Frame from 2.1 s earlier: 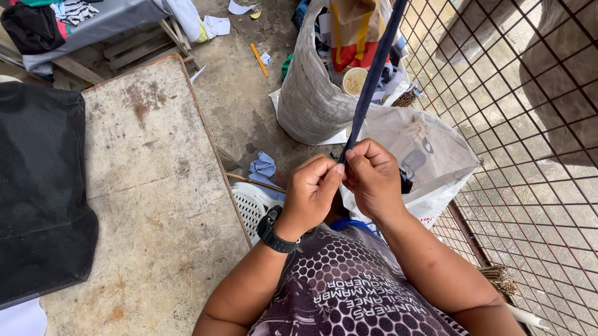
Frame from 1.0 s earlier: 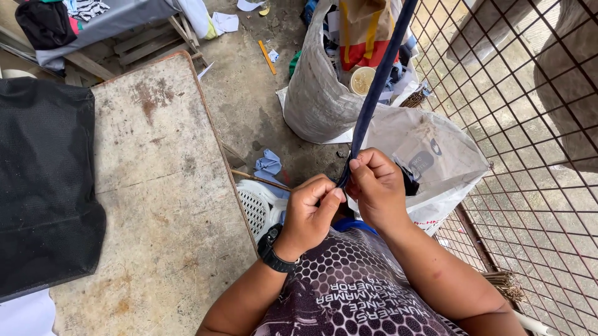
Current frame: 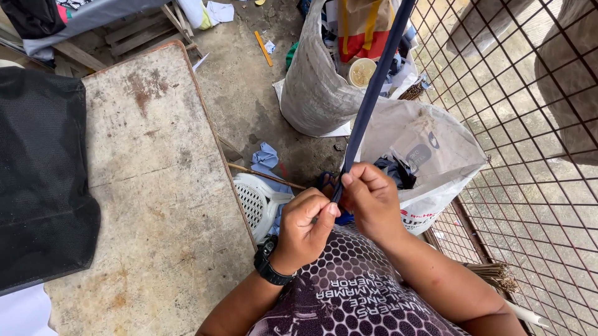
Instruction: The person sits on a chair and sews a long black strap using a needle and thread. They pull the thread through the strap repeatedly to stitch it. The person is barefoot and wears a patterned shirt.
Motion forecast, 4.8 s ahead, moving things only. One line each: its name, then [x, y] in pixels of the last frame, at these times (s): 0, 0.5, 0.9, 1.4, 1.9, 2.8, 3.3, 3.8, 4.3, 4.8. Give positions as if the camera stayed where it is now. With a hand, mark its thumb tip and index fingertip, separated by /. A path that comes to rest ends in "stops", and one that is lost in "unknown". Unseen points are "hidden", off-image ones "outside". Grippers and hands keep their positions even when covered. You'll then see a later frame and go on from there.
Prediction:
long navy fabric strap: [371, 96] [371, 93] [366, 109] [365, 109] [368, 109] [352, 120] [357, 115] [356, 116] [353, 130] [346, 129]
left hand: [333, 202]/[338, 219] [332, 185]/[340, 203] [325, 214]/[332, 231] [327, 212]/[329, 226] [330, 201]/[338, 214] [309, 220]/[313, 235] [314, 218]/[320, 231] [315, 218]/[322, 231] [309, 236]/[318, 249] [306, 225]/[314, 238]
right hand: [346, 178]/[344, 186] [347, 168]/[345, 181] [337, 202]/[332, 207] [337, 188]/[336, 196] [343, 186]/[345, 197] [320, 221]/[320, 219] [329, 188]/[331, 200] [331, 193]/[331, 208] [323, 223]/[320, 228] [322, 193]/[325, 209]

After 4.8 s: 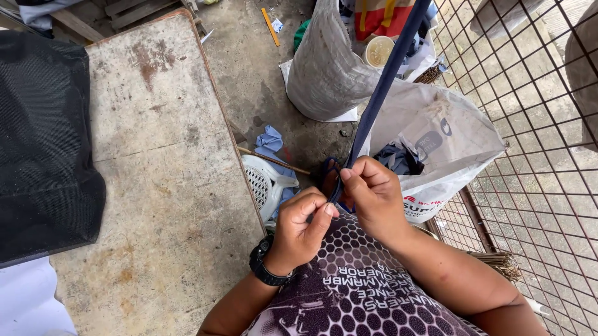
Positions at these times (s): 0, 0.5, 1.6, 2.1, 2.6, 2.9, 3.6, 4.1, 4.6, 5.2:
long navy fabric strap: [377, 100] [377, 101] [377, 107] [379, 126] [372, 128] [375, 125] [372, 135] [375, 135] [370, 146] [378, 164]
left hand: [330, 200]/[337, 215] [331, 198]/[339, 216] [327, 202]/[336, 217] [328, 242]/[335, 254] [327, 237]/[328, 249] [332, 225]/[331, 238] [322, 256]/[323, 268] [326, 253]/[328, 265] [330, 234]/[334, 250] [345, 275]/[344, 285]
right hand: [345, 169]/[346, 186] [343, 175]/[345, 195] [339, 189]/[343, 203] [342, 216]/[333, 228] [337, 207]/[344, 223] [341, 202]/[350, 216] [326, 242]/[332, 251] [338, 214]/[346, 232] [338, 212]/[341, 232] [346, 250]/[349, 265]

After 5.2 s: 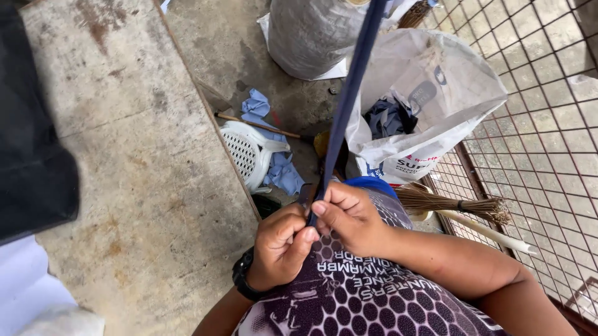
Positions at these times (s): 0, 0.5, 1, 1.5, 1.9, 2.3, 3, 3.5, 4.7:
long navy fabric strap: [345, 107] [377, 123] [380, 143] [386, 157] [387, 139] [382, 146] [369, 153] [368, 155] [367, 181]
left hand: [310, 230]/[313, 241] [347, 247]/[350, 257] [355, 235]/[359, 248] [362, 271]/[365, 282] [356, 239]/[361, 251] [357, 252]/[360, 264] [336, 257]/[342, 270] [340, 271]/[345, 280] [340, 279]/[345, 285]
right hand: [316, 205]/[320, 220] [350, 211]/[353, 223] [353, 203]/[356, 220] [360, 226]/[354, 234] [362, 209]/[366, 225] [360, 213]/[362, 230] [346, 225]/[352, 239] [346, 227]/[346, 237] [345, 262]/[341, 267]

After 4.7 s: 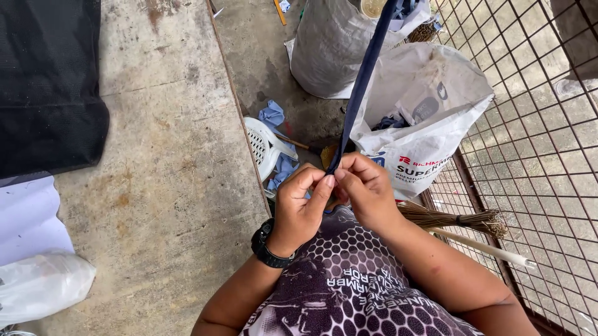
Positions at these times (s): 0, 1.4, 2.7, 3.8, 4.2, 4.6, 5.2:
long navy fabric strap: [361, 86] [362, 85] [380, 114] [372, 111] [367, 133] [366, 140] [370, 148]
left hand: [330, 174]/[334, 186] [327, 189]/[329, 204] [346, 216]/[350, 231] [342, 199]/[347, 214] [337, 237]/[342, 253] [339, 232]/[343, 249] [345, 241]/[348, 256]
right hand: [337, 171]/[333, 176] [334, 179]/[335, 191] [354, 194]/[344, 207] [344, 179]/[349, 201] [341, 215]/[345, 235] [348, 200]/[349, 217] [351, 213]/[345, 231]

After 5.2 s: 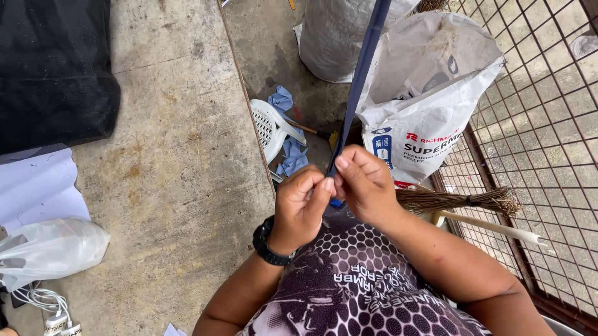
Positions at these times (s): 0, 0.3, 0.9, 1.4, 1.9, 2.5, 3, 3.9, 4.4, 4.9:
long navy fabric strap: [357, 87] [353, 92] [355, 84] [352, 98] [347, 94] [352, 107] [359, 109] [392, 115] [383, 120] [388, 159]
left hand: [330, 178]/[335, 196] [323, 190]/[327, 208] [325, 169]/[330, 186] [316, 202]/[322, 220] [315, 195]/[319, 212] [318, 212]/[326, 231] [327, 215]/[333, 232] [361, 245]/[365, 263] [358, 229]/[362, 246] [362, 262]/[373, 283]
right hand: [341, 159]/[335, 178] [331, 178]/[328, 189] [332, 155]/[335, 169] [325, 187]/[325, 204] [326, 165]/[329, 182] [326, 191]/[332, 211] [335, 184]/[339, 199] [359, 225]/[350, 229] [361, 198]/[367, 214] [368, 230]/[373, 247]

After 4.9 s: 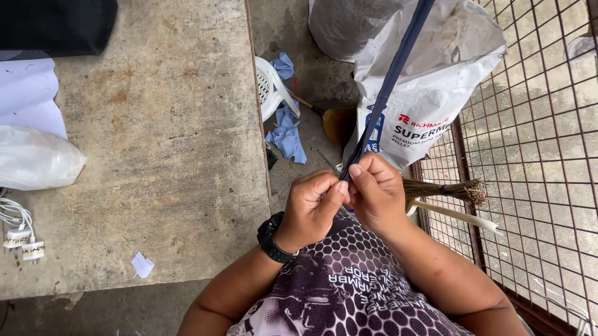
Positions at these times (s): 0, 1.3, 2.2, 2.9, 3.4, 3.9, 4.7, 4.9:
long navy fabric strap: [387, 89] [375, 100] [367, 94] [364, 94] [363, 109] [354, 106] [348, 124] [350, 121]
left hand: [345, 177]/[351, 201] [332, 193]/[333, 209] [323, 186]/[328, 203] [326, 181]/[327, 198] [313, 208]/[320, 227] [306, 204]/[314, 220] [298, 225]/[306, 244] [298, 223]/[307, 241]
right hand: [353, 164]/[354, 181] [342, 182]/[340, 189] [333, 174]/[336, 187] [335, 163]/[336, 177] [324, 196]/[323, 209] [322, 180]/[326, 194] [305, 217]/[308, 228] [312, 204]/[315, 214]

